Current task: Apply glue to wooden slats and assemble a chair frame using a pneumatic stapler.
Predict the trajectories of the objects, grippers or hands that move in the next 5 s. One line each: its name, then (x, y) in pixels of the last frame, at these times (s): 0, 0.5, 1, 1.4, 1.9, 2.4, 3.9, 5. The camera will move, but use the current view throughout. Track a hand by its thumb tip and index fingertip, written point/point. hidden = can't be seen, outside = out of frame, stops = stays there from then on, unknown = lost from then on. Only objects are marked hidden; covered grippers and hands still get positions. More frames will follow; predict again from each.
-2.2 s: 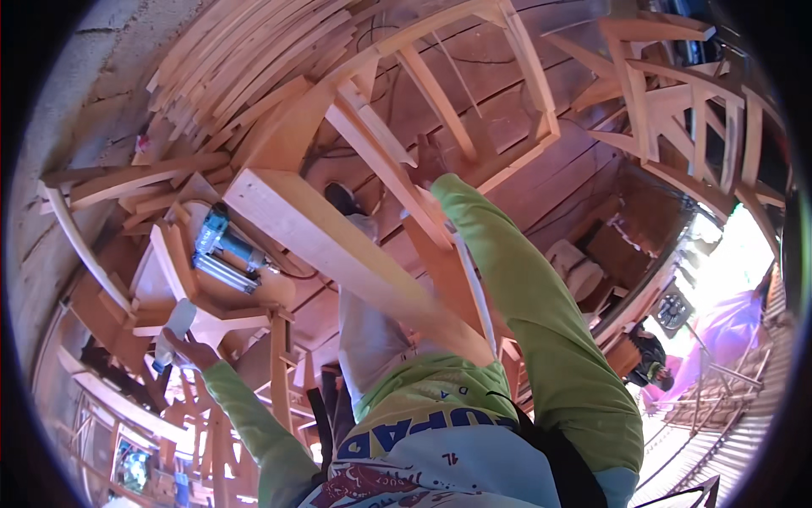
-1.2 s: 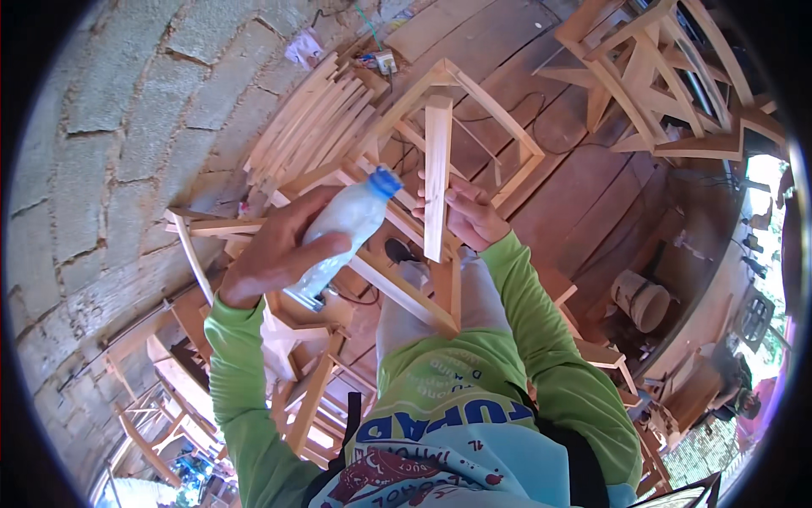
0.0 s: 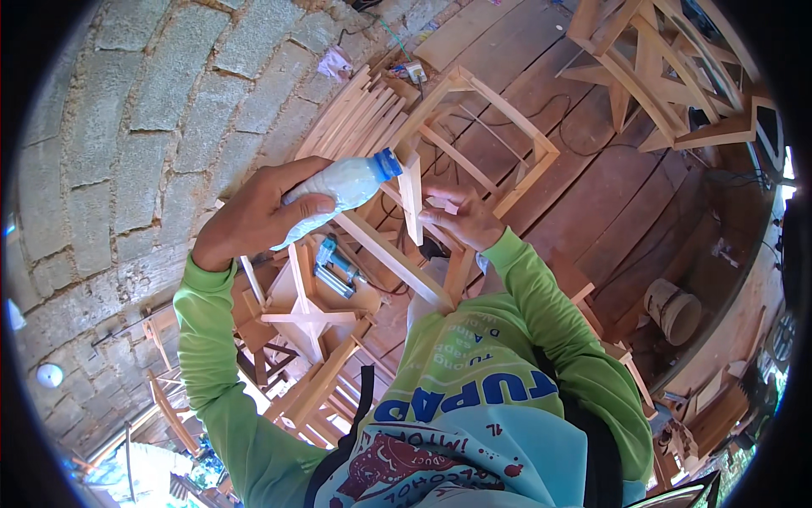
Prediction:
plastic glue bottle with blue cap: (335, 193) (339, 190) (345, 197) (353, 204) (362, 218) (344, 215) (361, 224) (351, 240)
pale wooden slat with knot: (411, 197) (410, 196) (412, 201) (411, 198) (419, 177) (388, 178) (448, 146) (453, 148)
left hand: (333, 203)/(336, 175) (339, 198)/(338, 177) (344, 207)/(339, 189) (346, 221)/(339, 197) (358, 226)/(344, 214) (332, 220)/(330, 194) (357, 233)/(351, 213) (348, 253)/(341, 232)
right hand: (422, 215)/(409, 191) (424, 217)/(408, 190) (426, 223)/(410, 199) (420, 225)/(404, 199) (424, 204)/(409, 180) (402, 202)/(394, 187) (451, 175)/(437, 138) (466, 160)/(453, 131)

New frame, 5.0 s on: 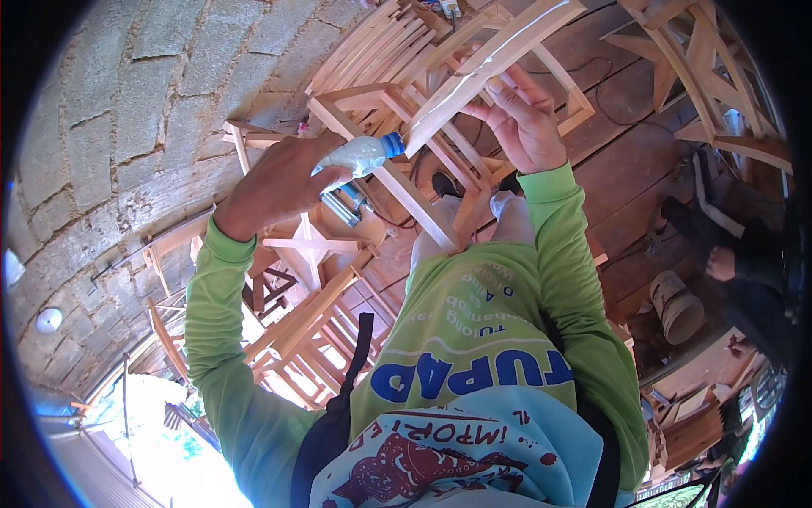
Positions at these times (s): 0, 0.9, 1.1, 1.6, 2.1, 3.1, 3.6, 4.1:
plastic glue bottle with blue cap: (353, 159) (358, 167) (370, 171) (361, 154) (383, 150) (386, 150) (373, 138) (362, 113)
pale wooden slat with knot: (482, 70) (500, 88) (494, 80) (507, 72) (495, 65) (505, 66) (501, 76) (472, 78)
left hand: (348, 172)/(343, 149) (349, 186)/(344, 158) (357, 184)/(352, 158) (355, 170)/(348, 140) (368, 164)/(369, 136) (366, 164)/(361, 146) (371, 156)/(364, 125) (357, 130)/(352, 98)
right hand: (496, 85)/(485, 51) (521, 93)/(510, 60) (508, 93)/(496, 59) (529, 81)/(521, 45) (510, 80)/(498, 45) (520, 78)/(510, 42) (513, 89)/(503, 57) (476, 94)/(462, 68)

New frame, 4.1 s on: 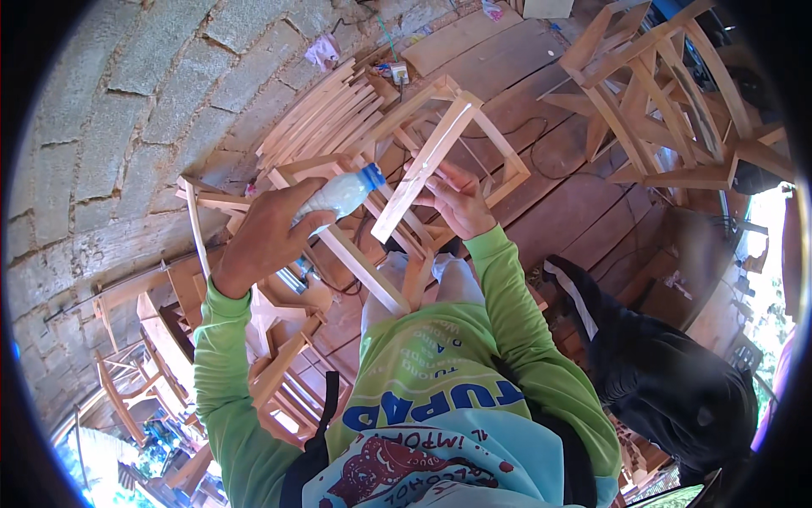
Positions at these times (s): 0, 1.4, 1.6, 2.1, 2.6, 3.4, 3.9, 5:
plastic glue bottle with blue cap: (334, 199) (368, 161) (369, 159) (373, 159) (356, 184) (352, 220) (307, 214) (240, 224)
pale wooden slat with knot: (426, 163) (416, 162) (416, 163) (416, 169) (426, 168) (432, 161) (434, 164) (391, 190)
left hand: (329, 217)/(324, 184) (357, 173)/(344, 158) (359, 170)/(344, 156) (361, 174)/(346, 158) (344, 198)/(332, 179) (339, 232)/(335, 216) (306, 228)/(300, 206) (240, 228)/(237, 217)
right hand: (430, 178)/(418, 152) (415, 184)/(407, 161) (414, 183)/(406, 160) (412, 187)/(404, 163) (422, 185)/(412, 157) (433, 175)/(424, 150) (442, 169)/(434, 154) (454, 200)/(468, 202)

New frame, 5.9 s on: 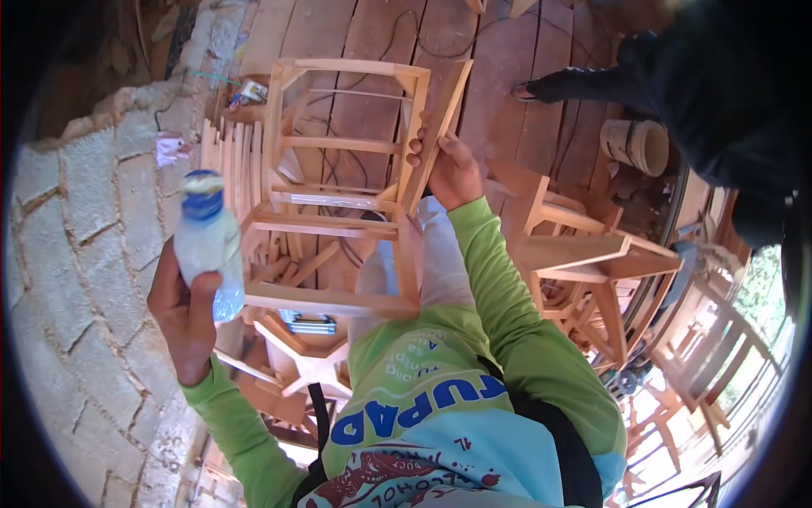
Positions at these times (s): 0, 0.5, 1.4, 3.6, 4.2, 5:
plastic glue bottle with blue cap: (209, 248) (288, 251) (285, 260) (306, 305) (289, 320) (276, 315)
brown wooden slat: (435, 137) (413, 188) (388, 210) (406, 322) (408, 400) (428, 461)
left hand: (207, 269)/(193, 232) (284, 292)/(272, 224) (271, 309)/(271, 221) (279, 326)/(263, 284) (276, 342)/(268, 292) (255, 336)/(254, 301)
right hand: (448, 130)/(424, 117) (406, 221)/(388, 182) (384, 242)/(374, 206) (378, 253)/(372, 209) (385, 260)/(375, 213) (432, 229)/(425, 175)

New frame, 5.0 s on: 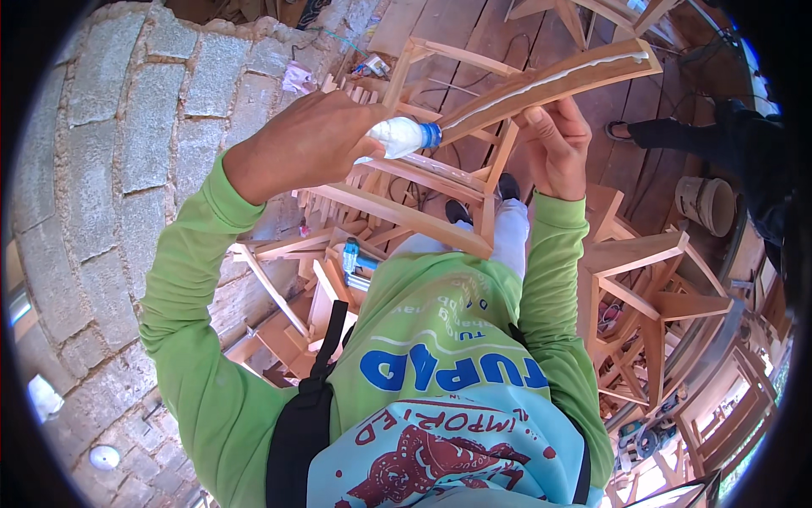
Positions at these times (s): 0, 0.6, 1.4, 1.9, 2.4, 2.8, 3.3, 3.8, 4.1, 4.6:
plastic glue bottle with blue cap: (396, 137) (396, 123) (405, 108) (424, 116) (406, 114) (391, 125) (350, 65) (310, 58) (310, 64) (313, 66)
brown wooden slat: (539, 86) (554, 95) (547, 115) (515, 125) (505, 104) stops
pale wooden slat: (469, 57) (469, 57) (469, 57) (469, 57) (469, 57) (471, 59) (421, 49) (380, 79) stops
left hand: (369, 148)/(384, 121) (379, 135)/(387, 104) (404, 110)/(400, 100) (425, 119)/(417, 112) (405, 117)/(396, 112) (391, 128)/(381, 123) (348, 72)/(340, 63) (305, 69)/(302, 57) (309, 73)/(305, 64) (309, 74)/(305, 62)
right hand: (533, 108)/(532, 74) (539, 112)/(537, 80) (547, 139)/(545, 135) (519, 148)/(516, 143) (521, 103)/(525, 93) (472, 69)/(469, 55) (438, 58)/(420, 59) (396, 103)/(382, 96) stops

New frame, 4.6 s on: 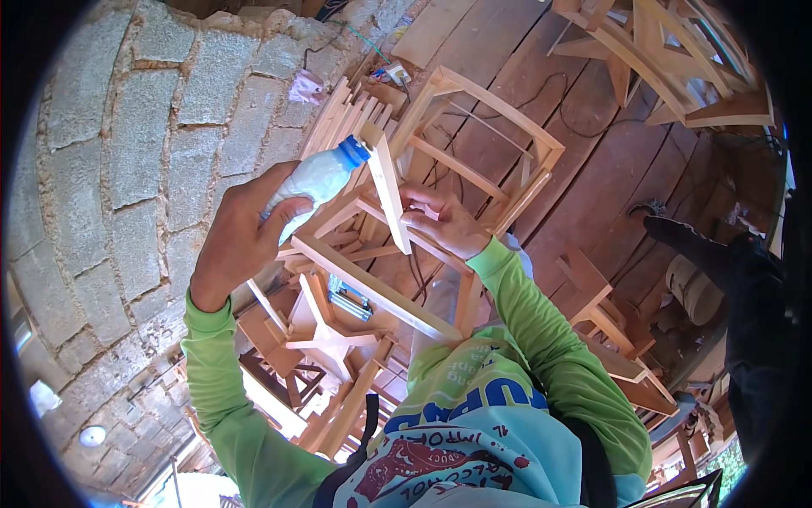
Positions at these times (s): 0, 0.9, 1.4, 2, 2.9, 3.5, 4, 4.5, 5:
plastic glue bottle with blue cap: (311, 185) (327, 186) (336, 197) (345, 215) (342, 229) (336, 221) (352, 237) (339, 251) (371, 232)
pale wooden slat: (386, 187) (389, 162) (395, 148) (410, 141) (443, 123) (455, 136) (482, 129) (526, 118) (511, 111)
left hand: (305, 203)/(301, 173) (320, 201)/(309, 181) (326, 208)/(318, 189) (334, 227)/(326, 210) (335, 243)/(330, 221) (336, 237)/(330, 214) (350, 247)/(346, 226) (337, 257)/(332, 241) (369, 235)/(367, 232)
right hand: (401, 218)/(387, 197) (400, 201)/(385, 171) (399, 189)/(384, 159) (411, 181)/(398, 147) (452, 145)/(437, 115) (469, 149)/(453, 123) (494, 138)/(479, 120) (535, 124)/(528, 119) (521, 107)/(515, 106)

